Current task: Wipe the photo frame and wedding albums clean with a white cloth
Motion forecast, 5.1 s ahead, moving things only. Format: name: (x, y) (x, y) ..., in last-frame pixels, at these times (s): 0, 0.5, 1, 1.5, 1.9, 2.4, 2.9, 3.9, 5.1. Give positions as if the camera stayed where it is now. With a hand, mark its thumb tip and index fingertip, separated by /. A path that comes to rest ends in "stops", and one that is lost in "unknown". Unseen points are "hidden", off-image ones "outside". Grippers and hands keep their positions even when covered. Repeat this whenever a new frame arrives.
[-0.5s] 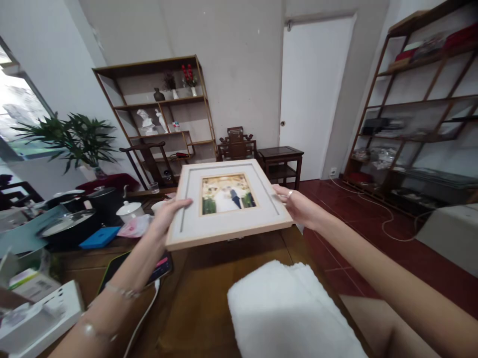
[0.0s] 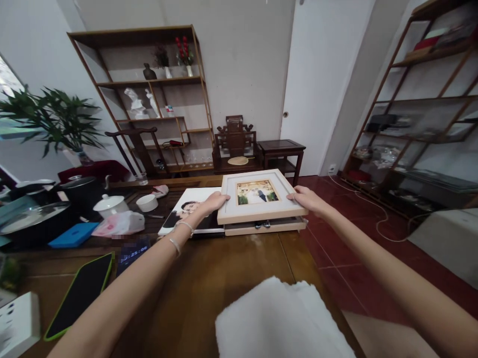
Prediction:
folded white cloth: (280, 326) (280, 326) (280, 326) outside (259, 355) outside outside (272, 279) (265, 273)
left hand: (229, 197)/(226, 200) (233, 200)/(228, 205) (261, 229)/(268, 224) (305, 342)/(314, 332) (289, 304)/(286, 298) (282, 299)/(270, 287) (276, 283)/(274, 268) (235, 321)/(259, 300) (185, 222)/(168, 232)
right hand: (287, 197)/(287, 195) (291, 201)/(291, 202) (309, 240)/(307, 243) outside (312, 324)/(308, 318) (324, 314)/(323, 320) (326, 341)/(321, 306) (307, 332)/(278, 312) (277, 263)/(268, 254)

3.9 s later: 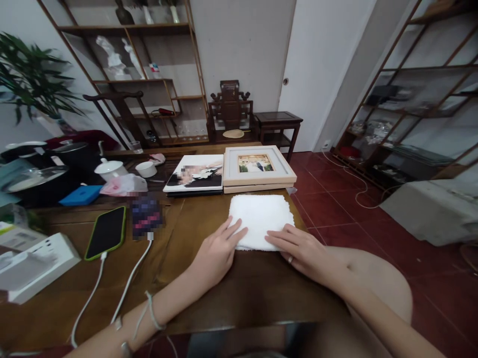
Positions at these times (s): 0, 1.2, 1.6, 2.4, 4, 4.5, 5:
folded white cloth: (261, 221) (256, 219) (250, 219) (248, 217) (257, 211) (274, 227) (308, 212)
white wedding album with couple portrait: (197, 173) (198, 173) (197, 175) (182, 171) hidden hidden hidden
left hand: (232, 245)/(250, 232) (186, 182)/(171, 189) (184, 182)/(171, 190) (153, 175)/(150, 174) unknown
right hand: (284, 248)/(265, 238) (266, 210)/(259, 204) (249, 197)/(254, 201) (257, 202)/(254, 202) (250, 254)/(239, 245) (271, 257)/(256, 253) (333, 209)/(329, 192)

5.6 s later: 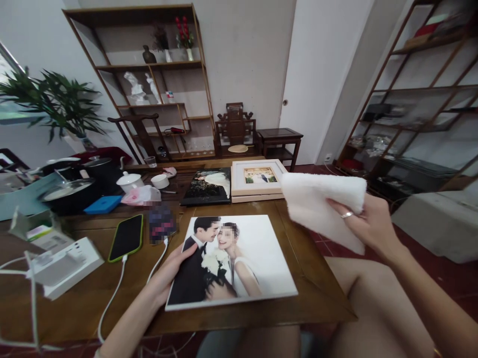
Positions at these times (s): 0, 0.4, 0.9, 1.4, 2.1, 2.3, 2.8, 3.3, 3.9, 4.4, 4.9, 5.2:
folded white cloth: (323, 207) (274, 231) (277, 231) (278, 230) (273, 221) (272, 221) (273, 222) (277, 227) (275, 225) (277, 248) (278, 276) (272, 225)
white wedding album with couple portrait: (229, 257) (236, 252) (239, 252) (239, 252) (242, 251) stops
left hand: (202, 247)/(203, 240) (207, 239)/(201, 244) (205, 242)/(196, 237) (201, 259)/(198, 240) (217, 269)/(218, 245) (216, 270)/(216, 244) (213, 257)/(215, 237) (212, 261)/(215, 238) (208, 256)/(213, 236) (210, 257)/(215, 237) (207, 256)/(212, 236) (206, 254)/(212, 236)
right hand: (331, 204)/(335, 203) (289, 248)/(282, 255) (287, 259)/(272, 260) (289, 258)/(276, 260) (280, 242)/(268, 237) (272, 240)/(259, 235) (273, 243)/(259, 239) (276, 253)/(263, 250) (271, 245)/(261, 238) (277, 279)/(262, 273) (279, 318)/(263, 311) (269, 245)/(259, 240)

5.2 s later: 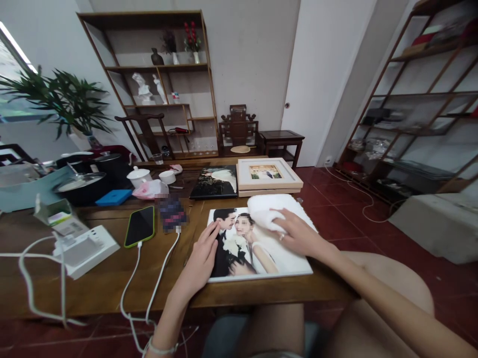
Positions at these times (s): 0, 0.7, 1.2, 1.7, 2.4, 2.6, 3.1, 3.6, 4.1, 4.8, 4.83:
folded white cloth: (280, 215) (279, 217) (287, 277) (282, 218) (274, 209) (288, 245) (273, 209) (267, 251) (270, 263) (249, 241) (253, 247)
right hand: (277, 232)/(267, 228) (274, 238)/(266, 233) (286, 318)/(269, 307) (273, 243)/(264, 237) (265, 226)/(256, 222) (278, 275)/(266, 266) (262, 225)/(254, 219) (257, 287)/(247, 277) (251, 301)/(244, 289) (236, 273)/(228, 266) (236, 283)/(229, 276)

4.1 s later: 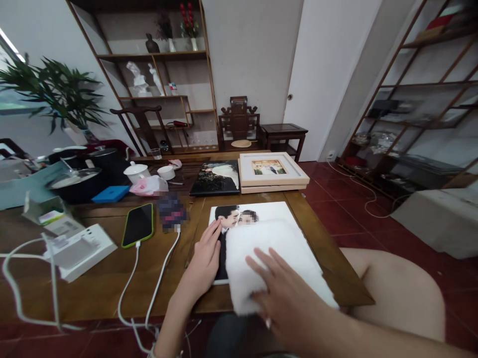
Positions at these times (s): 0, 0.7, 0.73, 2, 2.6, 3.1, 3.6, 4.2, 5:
folded white cloth: (276, 265) (254, 241) (257, 247) (291, 213) (279, 209) (309, 266) (283, 210) (276, 212) (279, 225)
right hand: (257, 306)/(249, 292) (240, 275)/(232, 267) (241, 287)/(233, 279) (285, 232)/(279, 229) (271, 228)/(265, 224) (306, 306)/(291, 301) (273, 233)/(264, 229) (269, 233)/(259, 231) (275, 254)/(263, 250)

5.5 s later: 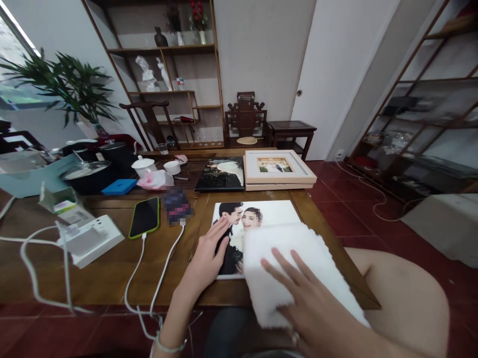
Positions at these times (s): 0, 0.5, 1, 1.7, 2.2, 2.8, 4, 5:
folded white cloth: (296, 274) (279, 205) (276, 242) (295, 285) (270, 234) (311, 248) (236, 203) (286, 224)
right hand: (281, 323)/(274, 312) (266, 225)/(257, 221) (272, 279)/(257, 270) (297, 340)/(281, 332) (252, 268)/(247, 260) (295, 271)/(281, 265) (222, 216)/(216, 220) (281, 252)/(267, 247)

